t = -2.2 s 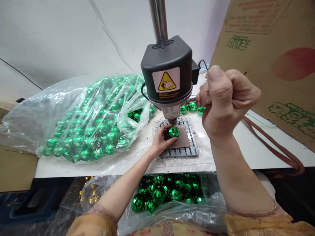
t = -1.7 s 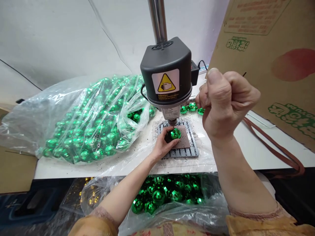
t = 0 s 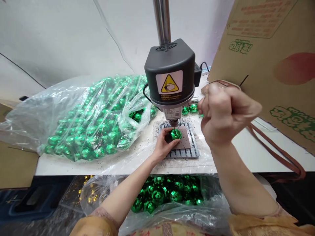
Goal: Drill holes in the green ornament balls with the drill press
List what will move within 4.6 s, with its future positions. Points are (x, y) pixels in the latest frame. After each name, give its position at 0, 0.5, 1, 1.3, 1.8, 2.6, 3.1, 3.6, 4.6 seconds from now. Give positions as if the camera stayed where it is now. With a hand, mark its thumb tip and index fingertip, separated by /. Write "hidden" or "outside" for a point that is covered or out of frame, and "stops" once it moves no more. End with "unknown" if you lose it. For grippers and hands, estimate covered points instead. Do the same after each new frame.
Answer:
green faceted ornament ball: (176, 134) (151, 190) hidden hidden hidden hidden hidden hidden hidden
green faceted ornament ball: hidden hidden hidden hidden (151, 121) (168, 135) (171, 133) (176, 135) (176, 135)
left hand: (180, 138)/(173, 130) (154, 193)/(154, 184) (139, 125)/(146, 123) (141, 117)/(143, 116) (147, 117)/(151, 114) (171, 138)/(169, 129) (176, 138)/(172, 128) (182, 140)/(176, 128) (181, 141)/(176, 129)
right hand: (211, 90)/(213, 119) (215, 76)/(222, 107) (213, 76)/(212, 108) (213, 77)/(215, 110) (215, 79)/(217, 111) (213, 81)/(217, 112) (213, 79)/(215, 113) (211, 75)/(218, 109) (207, 111)/(222, 131)

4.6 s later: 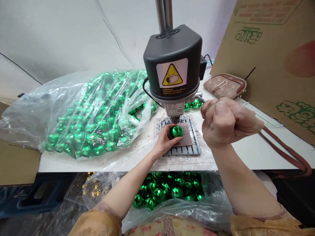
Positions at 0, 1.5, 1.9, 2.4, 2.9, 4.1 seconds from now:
green faceted ornament ball: hidden hidden hidden (145, 109) (167, 128) (177, 132)
metal drill press feed lever: (201, 100) (196, 97) (197, 94) (199, 94) (201, 95) (203, 95)
left hand: (183, 138)/(177, 125) (149, 175)/(154, 170) (140, 109)/(144, 106) (146, 110)/(148, 103) (170, 133)/(169, 119) (183, 138)/(177, 125)
right hand: (213, 106)/(229, 128) (226, 59)/(225, 97) (222, 62)/(223, 100) (225, 61)/(231, 102) (223, 62)/(228, 101) (225, 70)/(226, 107)

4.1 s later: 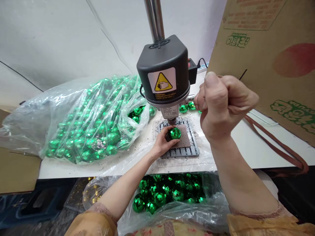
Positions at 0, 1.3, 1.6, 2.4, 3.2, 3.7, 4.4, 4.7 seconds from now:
green faceted ornament ball: (175, 134) (174, 134) (170, 137) hidden hidden hidden hidden hidden
green faceted ornament ball: hidden hidden hidden hidden (147, 120) (165, 130) (170, 130) (175, 133)
left hand: (180, 139)/(175, 127) (181, 140)/(173, 128) (176, 141)/(168, 132) (140, 149)/(146, 147) (143, 112)/(149, 111) (165, 129)/(163, 123) (171, 133)/(168, 124) (179, 139)/(173, 127)
right hand: (208, 76)/(214, 109) (201, 116)/(215, 134) (206, 67)/(211, 103) (210, 69)/(211, 103) (208, 72)/(210, 105) (206, 71)/(212, 103) (207, 72)/(213, 106) (207, 73)/(213, 106)

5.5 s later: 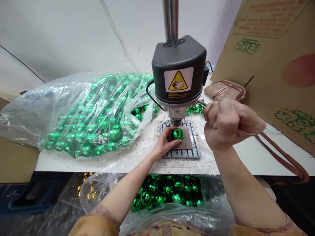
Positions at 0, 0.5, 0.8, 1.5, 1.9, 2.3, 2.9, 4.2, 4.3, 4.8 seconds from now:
green faceted ornament ball: (178, 134) (178, 134) (178, 135) (160, 183) (151, 190) hidden hidden hidden hidden hidden
green faceted ornament ball: hidden hidden hidden hidden hidden hidden (153, 123) (174, 131) (175, 132) (177, 134)
left hand: (182, 141)/(177, 129) (182, 140)/(177, 129) (183, 140)/(177, 129) (164, 190)/(162, 177) (152, 188)/(159, 182) (141, 116)/(143, 115) (153, 121)/(153, 115) (179, 136)/(175, 125) (179, 138)/(176, 126) (182, 140)/(178, 128)
right hand: (221, 103)/(229, 128) (214, 112)/(229, 133) (212, 118)/(223, 136) (225, 64)/(228, 100) (224, 71)/(225, 103) (224, 71)/(221, 106) (227, 72)/(227, 107) (231, 69)/(226, 105) (228, 70)/(227, 104) (226, 80)/(230, 112)

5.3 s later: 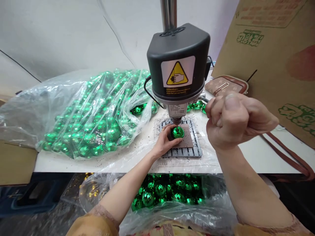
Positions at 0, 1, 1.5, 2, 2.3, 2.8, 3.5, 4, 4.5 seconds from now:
green faceted ornament ball: hidden hidden hidden hidden hidden (153, 124) (171, 128) (177, 132) (178, 133)
left hand: (183, 139)/(178, 127) (180, 136)/(174, 126) (150, 198)/(152, 181) (139, 112)/(143, 109) (140, 112)/(142, 106) (151, 121)/(150, 116) (173, 130)/(166, 124) (182, 138)/(176, 127) (182, 140)/(176, 128)
right hand: (223, 99)/(234, 125) (226, 63)/(230, 101) (233, 55)/(235, 93) (231, 57)/(229, 96) (232, 55)/(229, 98) (231, 56)/(232, 97) (239, 49)/(232, 97) (236, 50)/(235, 98) (233, 59)/(236, 101)

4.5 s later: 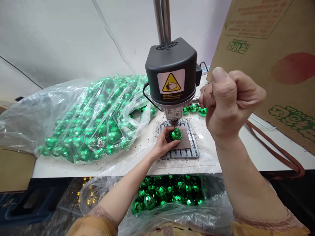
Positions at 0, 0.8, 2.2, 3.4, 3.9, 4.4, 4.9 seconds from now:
green faceted ornament ball: (176, 134) (176, 135) (159, 167) hidden hidden hidden hidden
green faceted ornament ball: hidden hidden hidden (144, 109) (153, 127) (168, 133) (172, 134)
left hand: (181, 141)/(175, 130) (181, 141)/(174, 130) (166, 164)/(160, 154) (147, 111)/(147, 108) (155, 124)/(155, 120) (170, 137)/(167, 128) (177, 139)/(173, 128)
right hand: (215, 71)/(223, 105) (212, 103)/(224, 127) (217, 71)/(223, 103) (216, 77)/(218, 111) (218, 79)/(220, 111) (217, 79)/(218, 110) (218, 80)/(217, 113)

